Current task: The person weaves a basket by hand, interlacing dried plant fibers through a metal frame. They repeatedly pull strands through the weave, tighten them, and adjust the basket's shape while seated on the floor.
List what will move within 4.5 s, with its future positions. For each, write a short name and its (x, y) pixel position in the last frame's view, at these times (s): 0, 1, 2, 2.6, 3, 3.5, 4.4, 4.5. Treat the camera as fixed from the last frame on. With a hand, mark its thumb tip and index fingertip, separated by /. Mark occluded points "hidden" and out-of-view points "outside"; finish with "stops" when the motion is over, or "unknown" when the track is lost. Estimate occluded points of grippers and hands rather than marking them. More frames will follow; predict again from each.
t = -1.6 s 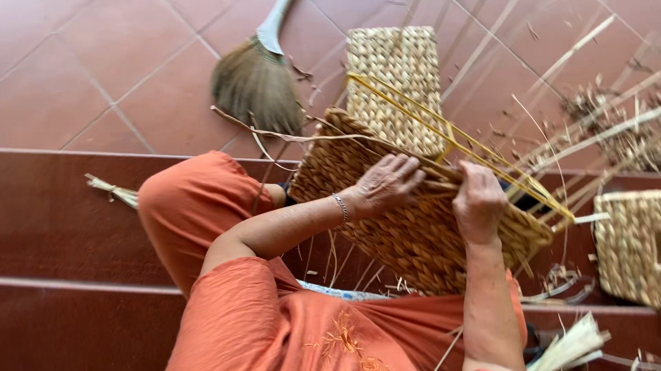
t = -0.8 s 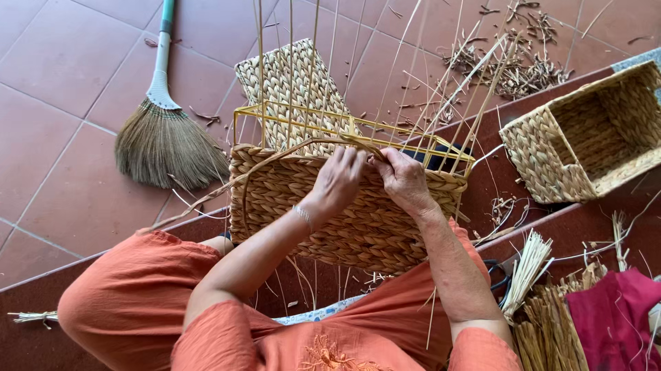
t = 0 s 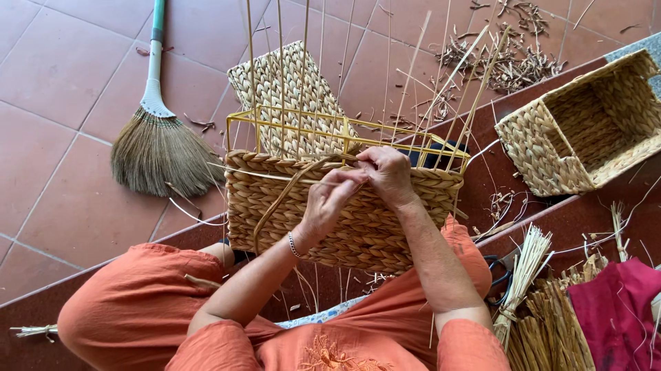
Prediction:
left hand: (345, 179)/(355, 173) (274, 179)/(281, 166) (349, 174)/(354, 154) (353, 160)/(354, 152) (339, 150)/(337, 148) (338, 156)/(338, 151) (274, 151)/(278, 151) (298, 157)/(292, 153)
right hand: (359, 161)/(360, 155) (374, 146)/(381, 143) (364, 152)/(370, 140) (349, 167)/(354, 169) (352, 163)/(357, 147) (362, 163)/(361, 152) (473, 175)/(477, 172) (459, 178)/(452, 173)

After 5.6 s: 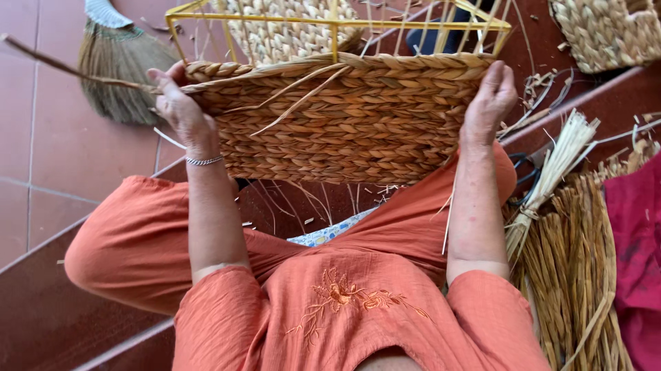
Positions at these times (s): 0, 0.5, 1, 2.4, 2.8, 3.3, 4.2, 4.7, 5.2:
partly woven basket on yellow wire frame: (339, 105) (359, 101) (356, 99) (366, 98) (375, 94) (375, 94) (375, 94) (366, 91) (366, 89)
long brown dried fiber strand: hidden hidden hidden hidden hidden hidden (481, 111) (225, 100) (123, 145)
left hand: (148, 75)/(184, 65) (208, 99)/(208, 108) (301, 85)/(293, 78) (298, 64)/(284, 64) (254, 80)/(243, 87) (187, 64)/(186, 51) (365, 106)/(369, 94) (22, 50)/(35, 44) (240, 17)/(234, 11)
right hand: (499, 62)/(478, 70) (512, 28)/(498, 38) (357, 77)/(345, 48) (336, 51)/(337, 50) (417, 64)/(418, 58) (596, 195)/(604, 194) (486, 122)/(491, 118) (363, 45)/(358, 40) (346, 29)/(347, 28)

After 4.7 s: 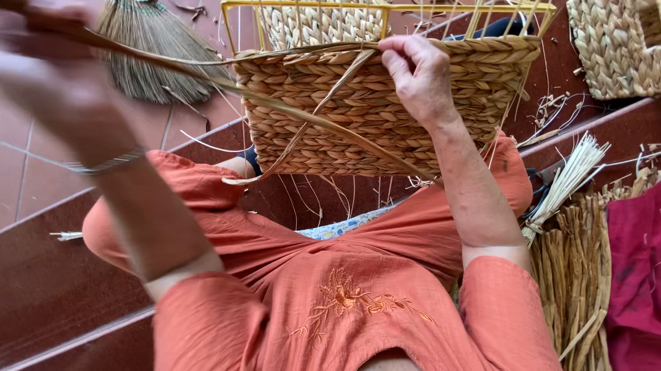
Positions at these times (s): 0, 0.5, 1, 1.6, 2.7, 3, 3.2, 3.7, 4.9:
long brown dried fiber strand: (243, 93) (129, 129) (237, 77) (300, 42) (262, 113) (260, 131) (234, 142) (304, 20) (204, 99)
left hand: (33, 14)/(48, 9) (270, 9)/(265, 1) (374, 45)/(358, 37) (259, 32)/(256, 32) (324, 80)/(307, 60) (273, 97)/(273, 86) (247, 64)/(248, 61) (268, 22)/(275, 6) (290, 50)/(276, 31)
right hand: (386, 53)/(382, 46) (370, 34)/(372, 34) (378, 33)/(379, 33) (363, 47)/(356, 36) (347, 46)/(348, 45) (355, 26)/(350, 12) (346, 32)/(334, 33) (341, 42)/(342, 41) (330, 52)/(338, 55)

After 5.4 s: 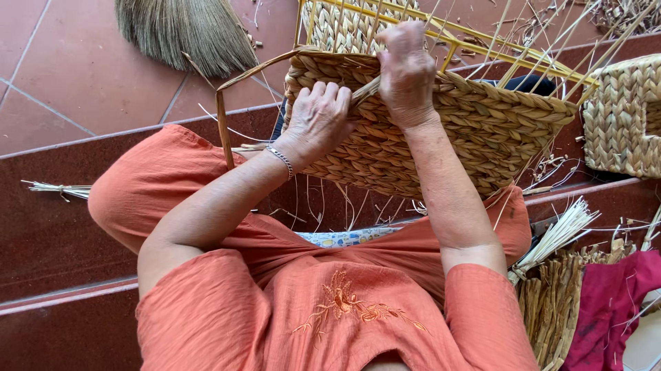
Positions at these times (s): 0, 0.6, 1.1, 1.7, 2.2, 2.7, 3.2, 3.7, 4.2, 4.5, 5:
long brown dried fiber strand: (253, 70) (237, 79) (240, 81) (294, 115) (322, 88) (222, 62) (272, 10) (288, 31) (263, 123) (290, 57) (257, 51)
left hand: (348, 115)/(339, 98) (336, 43)/(329, 30) (350, 28)/(349, 26) (310, 55)/(315, 39) (312, 92)/(299, 60) (298, 13)/(306, 5) (372, 16)/(356, 22) (333, 24)/(349, 38) (304, 56)/(304, 18) (279, 48)/(280, 39) (325, 99)/(312, 75)
right hand: (384, 41)/(385, 41) (375, 52)/(373, 52) (378, 52)/(370, 46) (367, 53)/(372, 61) (370, 36)/(366, 37) (358, 54)/(360, 53) (372, 52)/(366, 49) (376, 49)/(372, 46) (364, 55)/(365, 56) (370, 39)/(377, 27) (365, 45)/(352, 37)

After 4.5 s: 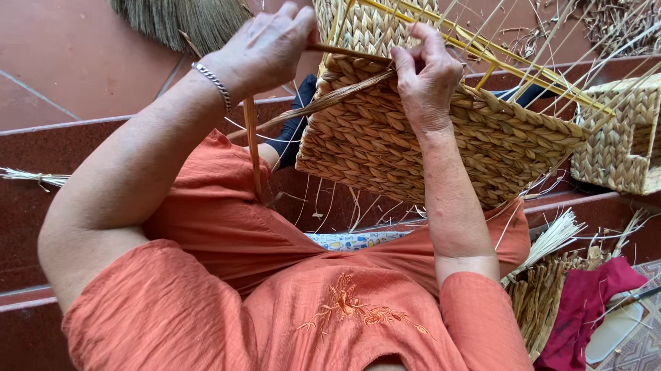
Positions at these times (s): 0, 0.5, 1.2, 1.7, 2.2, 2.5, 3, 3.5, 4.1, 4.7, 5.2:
long brown dried fiber strand: (310, 49) (279, 39) (301, 41) (307, 44) (308, 15) outside (308, 119) (308, 90) (353, 138) (304, 109) (317, 48)
left hand: (298, 37)/(300, 28) (344, 99)/(332, 72) (362, 48)/(356, 43) (350, 32)/(337, 28) (376, 5)/(379, 16) (337, 55)/(367, 63) (314, 56)/(319, 41) (340, 48)/(347, 27) (375, 28)/(374, 24) (322, 16)/(312, 16) (305, 32)/(293, 24)
right hand: (397, 42)/(407, 31) (394, 49)/(383, 39) (393, 56)/(387, 55) (394, 57)/(390, 56) (393, 53)/(393, 49) (382, 41)/(381, 38) (387, 37)/(398, 28) (371, 57)/(364, 45) (388, 41)/(386, 38) (368, 43)/(363, 46) (376, 35)/(393, 15)

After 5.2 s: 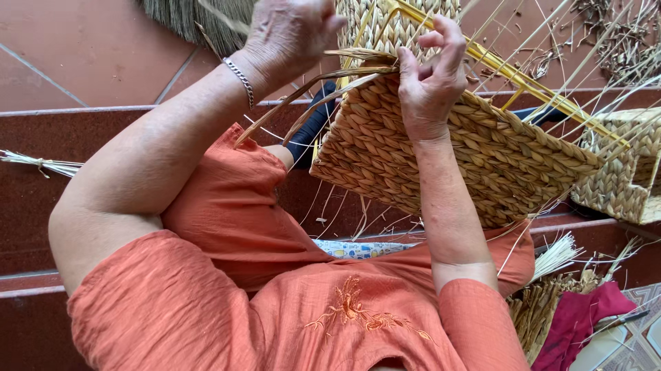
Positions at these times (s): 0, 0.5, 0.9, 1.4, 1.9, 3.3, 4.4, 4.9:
partly woven basket on yellow wire frame: (452, 139) (450, 138) (448, 142) (450, 140) (456, 143) (403, 94) (477, 177) (477, 177)
tied bundle of thin pale sticks: (554, 258) (554, 258) (554, 258) (554, 258) (554, 258) (556, 283) hidden hidden
long brown dried fiber strand: (346, 54) (354, 11) (387, 7) (367, 16) (351, 21) outside (385, 8) (385, 8)
right hand: (406, 47)/(425, 30) (387, 45)/(387, 40) (390, 42)/(390, 36) (382, 75)/(391, 58) (525, 181)/(523, 177) (524, 273)/(527, 275) unknown

